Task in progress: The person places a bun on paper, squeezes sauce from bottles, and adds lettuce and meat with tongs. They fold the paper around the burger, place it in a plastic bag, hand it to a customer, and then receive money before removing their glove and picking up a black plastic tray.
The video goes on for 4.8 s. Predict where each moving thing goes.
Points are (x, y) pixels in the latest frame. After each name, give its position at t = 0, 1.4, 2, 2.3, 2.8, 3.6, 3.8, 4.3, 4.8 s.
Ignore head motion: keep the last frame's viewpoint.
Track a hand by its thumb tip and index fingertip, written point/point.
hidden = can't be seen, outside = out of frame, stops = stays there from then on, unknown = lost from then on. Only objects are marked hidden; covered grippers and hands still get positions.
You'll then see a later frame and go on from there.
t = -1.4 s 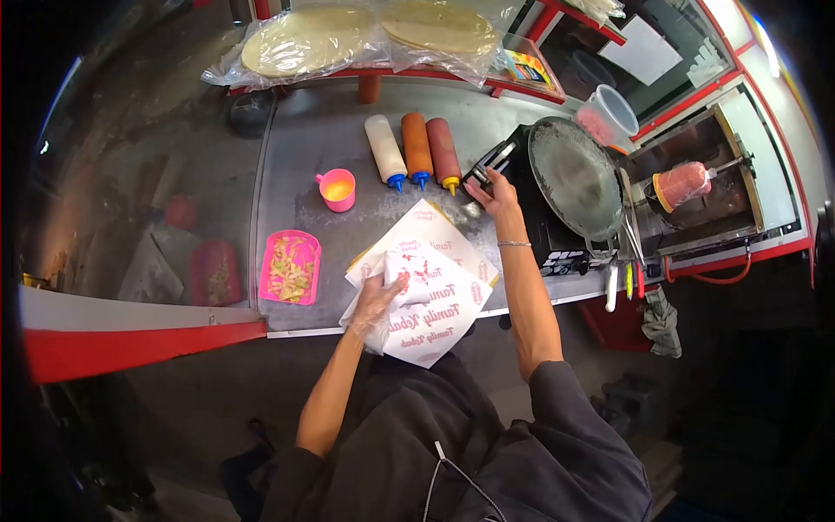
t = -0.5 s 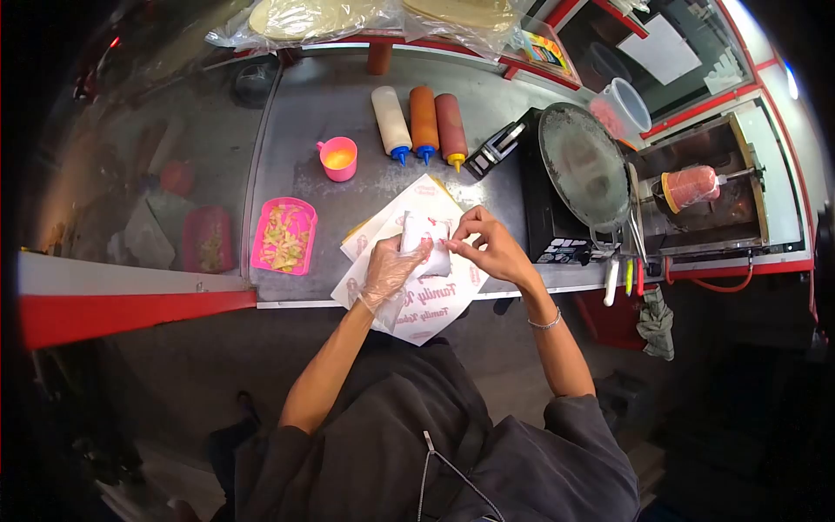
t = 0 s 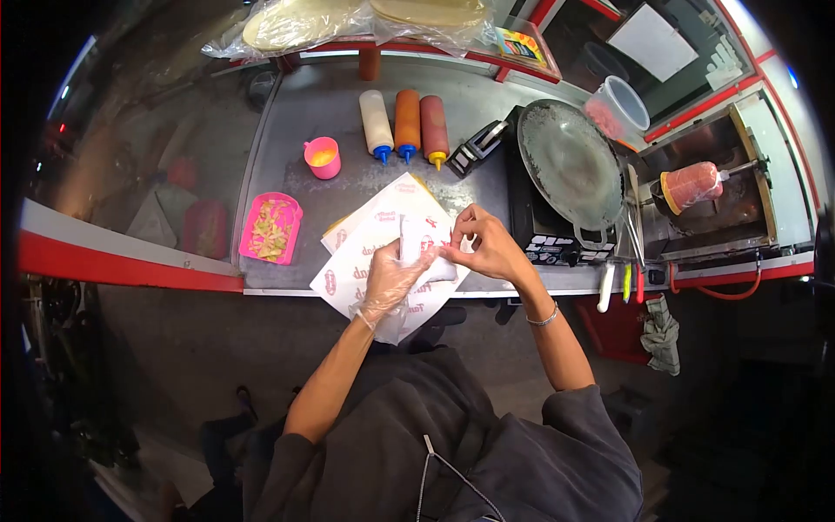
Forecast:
paper-wrapped burger: (428, 247) (392, 238) (414, 344) (414, 344) (395, 302) (380, 265) (361, 252) (337, 191) (350, 216)
clear plastic bag: hidden hidden hidden hidden (413, 268) (399, 257) (384, 249) (374, 201) (392, 223)
left hand: (435, 250)/(431, 247) (398, 242)/(375, 241) unknown
right hand: (442, 255)/(458, 249) (438, 258)/(446, 226) unknown

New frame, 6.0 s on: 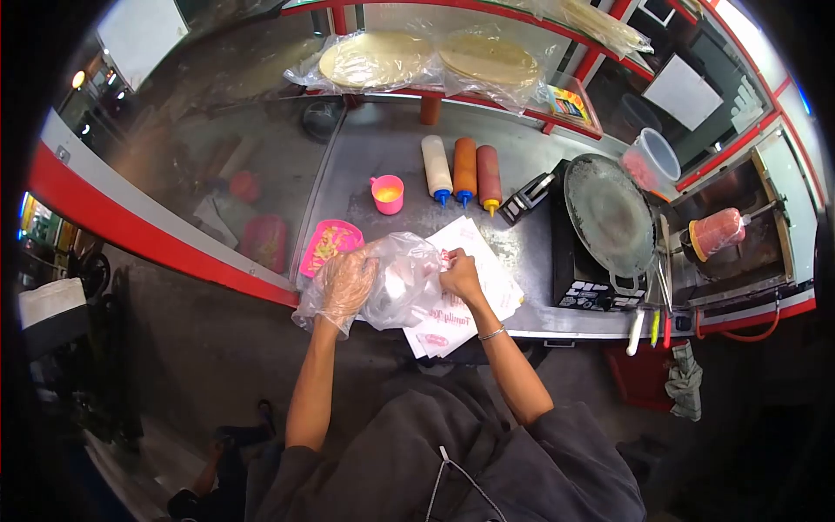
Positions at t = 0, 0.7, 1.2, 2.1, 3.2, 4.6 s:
paper-wrapped burger: (398, 283) (449, 266) (437, 263) (430, 266) (390, 459) (269, 473)
clear plastic bag: (401, 278) (456, 261) (453, 259) (461, 259) (381, 413) (254, 462)
left hand: (370, 263)/(376, 245) (424, 272)/(426, 260) (426, 235)/(419, 241) (470, 234)/(471, 233) (346, 416)/(356, 391) (276, 483)/(262, 461)
right hand: (432, 271)/(453, 256) (468, 281)/(472, 259) (469, 279)/(494, 263) (483, 253)/(487, 234) (361, 432)/(347, 434) (232, 486)/(245, 472)

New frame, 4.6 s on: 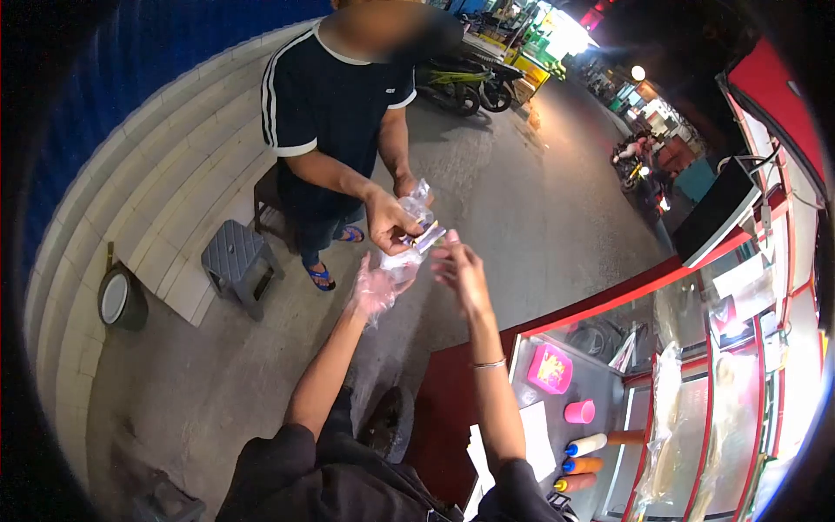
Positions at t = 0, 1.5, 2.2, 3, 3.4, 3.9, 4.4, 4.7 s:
stack of printed wrapping papers: (519, 446) (519, 446) (519, 446) (519, 446) (510, 461) (511, 463) (555, 484) (533, 472)
banknotes: (428, 238) outside outside hidden hidden hidden hidden hidden
left hand: (370, 249)/(405, 251) (364, 423)/(356, 417) (352, 417)/(348, 415) (495, 428)/(482, 428) (507, 435)/(494, 432) (527, 445)/(520, 438) (567, 450)/(582, 449) (550, 442)/(553, 439)
right hand: (453, 232)/(442, 246) outside outside outside outside (536, 476)/(533, 490) (548, 496)/(554, 502) (519, 492)/(520, 494)

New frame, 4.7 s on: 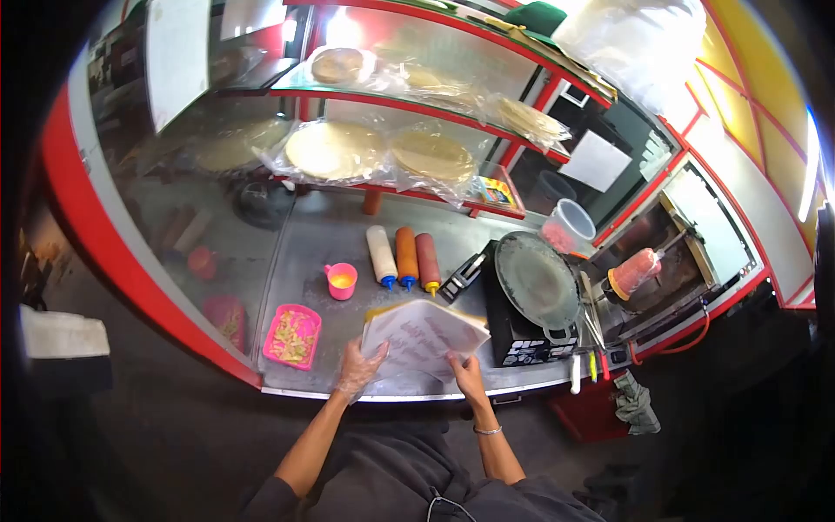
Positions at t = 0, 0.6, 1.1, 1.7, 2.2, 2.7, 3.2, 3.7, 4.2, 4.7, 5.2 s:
stack of printed wrapping papers: (421, 339) (353, 151) (333, 148) stops
left hand: (387, 345)/(382, 335) (306, 385)/(321, 373) (370, 396)/(357, 366) (537, 414)/(534, 405) (557, 416)/(539, 410) (479, 401)/(489, 376) (394, 349)/(424, 331) (429, 319)/(464, 312) (447, 343)/(469, 330) (488, 347)/(497, 332) (481, 344)/(492, 322)
right hand: (446, 354)/(447, 347) (395, 153)/(392, 152) (365, 400)/(358, 390) (574, 388)/(570, 389) (567, 396)/(566, 395) (499, 377)/(490, 376) (440, 320)/(435, 320) (475, 321)/(473, 320) (478, 345)/(475, 343) (497, 347)/(491, 347) (503, 334)/(497, 332)

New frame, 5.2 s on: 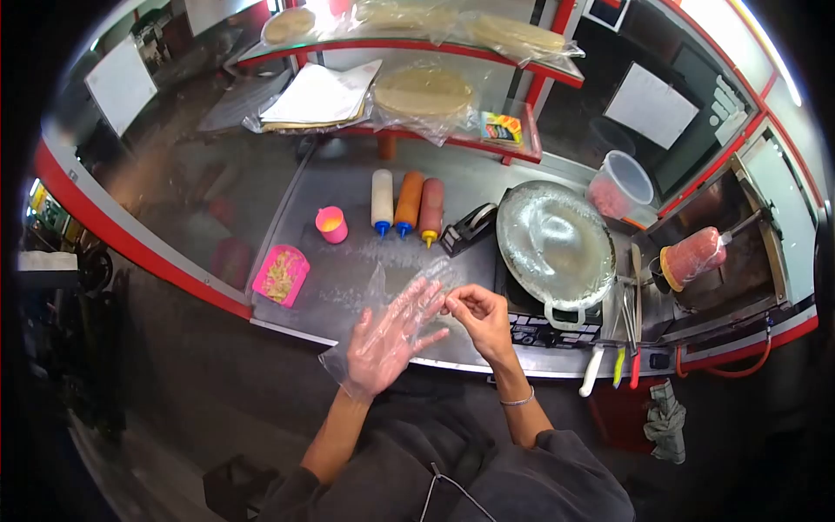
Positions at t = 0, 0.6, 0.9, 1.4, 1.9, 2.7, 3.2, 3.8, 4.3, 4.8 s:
black plastic tray: (659, 361) (659, 361) (659, 361) (659, 361) (659, 361) (659, 361) (659, 361) (659, 361) (657, 361) (697, 350)
left hand: (366, 305)/(424, 282) (240, 241)/(298, 220) (226, 223)/(285, 200) (221, 235)/(257, 212) (260, 267)/(265, 237) (353, 388)/(358, 381) (412, 429)/(412, 428) (406, 458)/(406, 462) (501, 420)/(500, 419) (656, 381)/(661, 353)
right hand: (449, 300)/(446, 297) (352, 268)/(352, 269) (323, 222)/(325, 216) (254, 149)/(270, 124) (352, 74)/(352, 78) (359, 65)/(379, 51) (470, 440)/(476, 441) (621, 415)/(618, 415) (660, 364)/(662, 350) (697, 361)/(705, 326)

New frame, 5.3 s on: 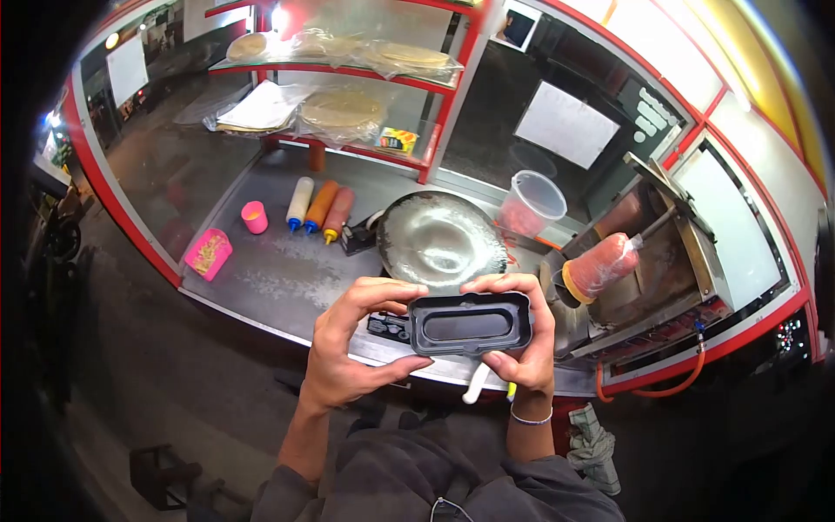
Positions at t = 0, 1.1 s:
black plastic tray: (470, 324) (416, 343)
left hand: (431, 362)/(412, 288) (407, 359)/(410, 314)
right hand: (482, 358)/(495, 284) (429, 317)/(408, 313)

